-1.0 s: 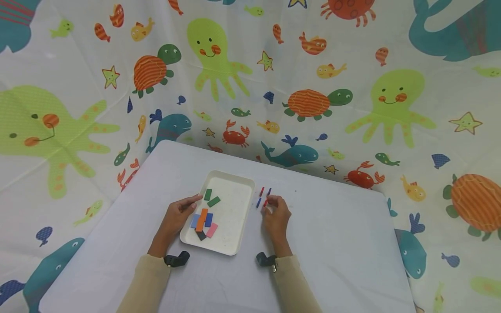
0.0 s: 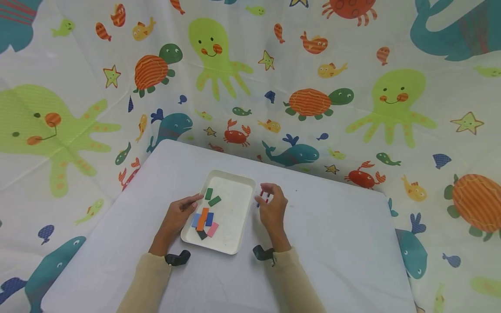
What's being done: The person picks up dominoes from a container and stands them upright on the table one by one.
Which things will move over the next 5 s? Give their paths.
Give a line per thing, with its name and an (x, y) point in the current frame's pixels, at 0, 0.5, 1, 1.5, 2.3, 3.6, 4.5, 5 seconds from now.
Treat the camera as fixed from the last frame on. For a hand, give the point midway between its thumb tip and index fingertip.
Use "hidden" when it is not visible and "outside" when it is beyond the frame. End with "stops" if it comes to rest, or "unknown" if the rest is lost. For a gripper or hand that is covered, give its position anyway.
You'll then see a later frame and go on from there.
right hand: (254, 189) (243, 187) (231, 189) (221, 194) (210, 196) (209, 200) (208, 200) (213, 194)

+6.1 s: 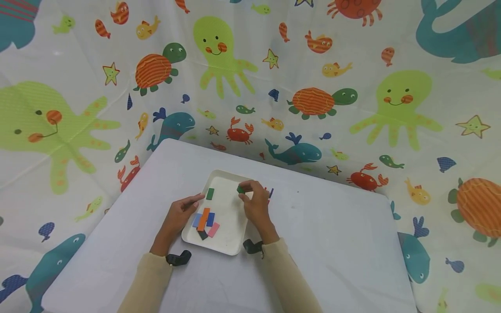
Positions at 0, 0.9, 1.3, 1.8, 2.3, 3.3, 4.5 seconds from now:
green domino: (241, 190) (262, 181) (272, 181) (278, 184) (278, 189) stops
right hand: (235, 190) (258, 181) (267, 180) (274, 184) (274, 189) (275, 194) (274, 184)

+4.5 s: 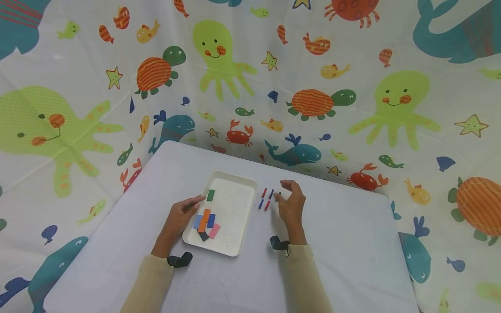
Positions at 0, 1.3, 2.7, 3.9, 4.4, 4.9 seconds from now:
right hand: (274, 186) (248, 196) (217, 212) (206, 224) (208, 228) (206, 229)

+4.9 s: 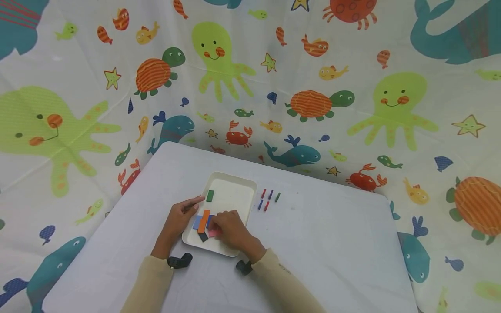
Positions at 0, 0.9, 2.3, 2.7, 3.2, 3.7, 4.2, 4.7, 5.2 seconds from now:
pink domino: (214, 233) (223, 217) (254, 198) (259, 197) (265, 197) (273, 198) (278, 203) (275, 206) (274, 205)
right hand: (206, 233) (214, 217) (248, 197) (253, 196) (261, 196) (269, 197) (274, 202) (272, 204) (270, 205)

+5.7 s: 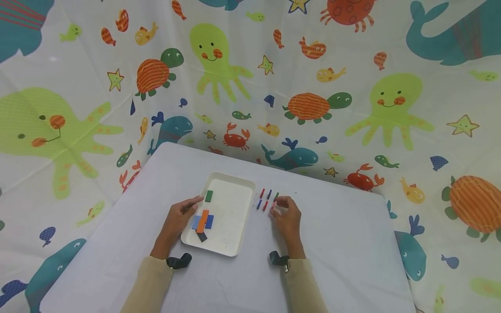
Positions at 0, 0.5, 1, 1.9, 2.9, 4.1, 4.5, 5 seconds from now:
right hand: (270, 204) (269, 196) (255, 196) (230, 204) (210, 214) (204, 220) (203, 223) (202, 226)

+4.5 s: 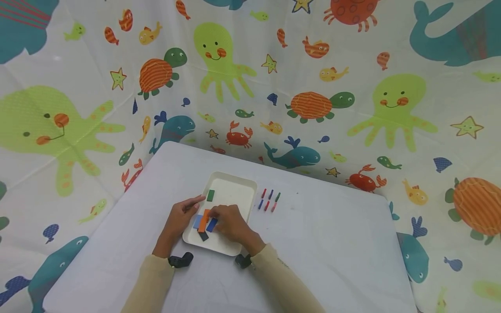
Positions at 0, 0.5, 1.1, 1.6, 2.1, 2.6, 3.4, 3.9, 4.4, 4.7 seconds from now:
dark blue domino: (212, 224) (211, 226) (212, 230) (212, 231) (212, 227) (215, 222) (223, 213) (232, 208) (240, 204) (247, 202)
right hand: (205, 222) (203, 225) (204, 229) (205, 233) (205, 228) (206, 223) (215, 214) (223, 209) (232, 205) (240, 203)

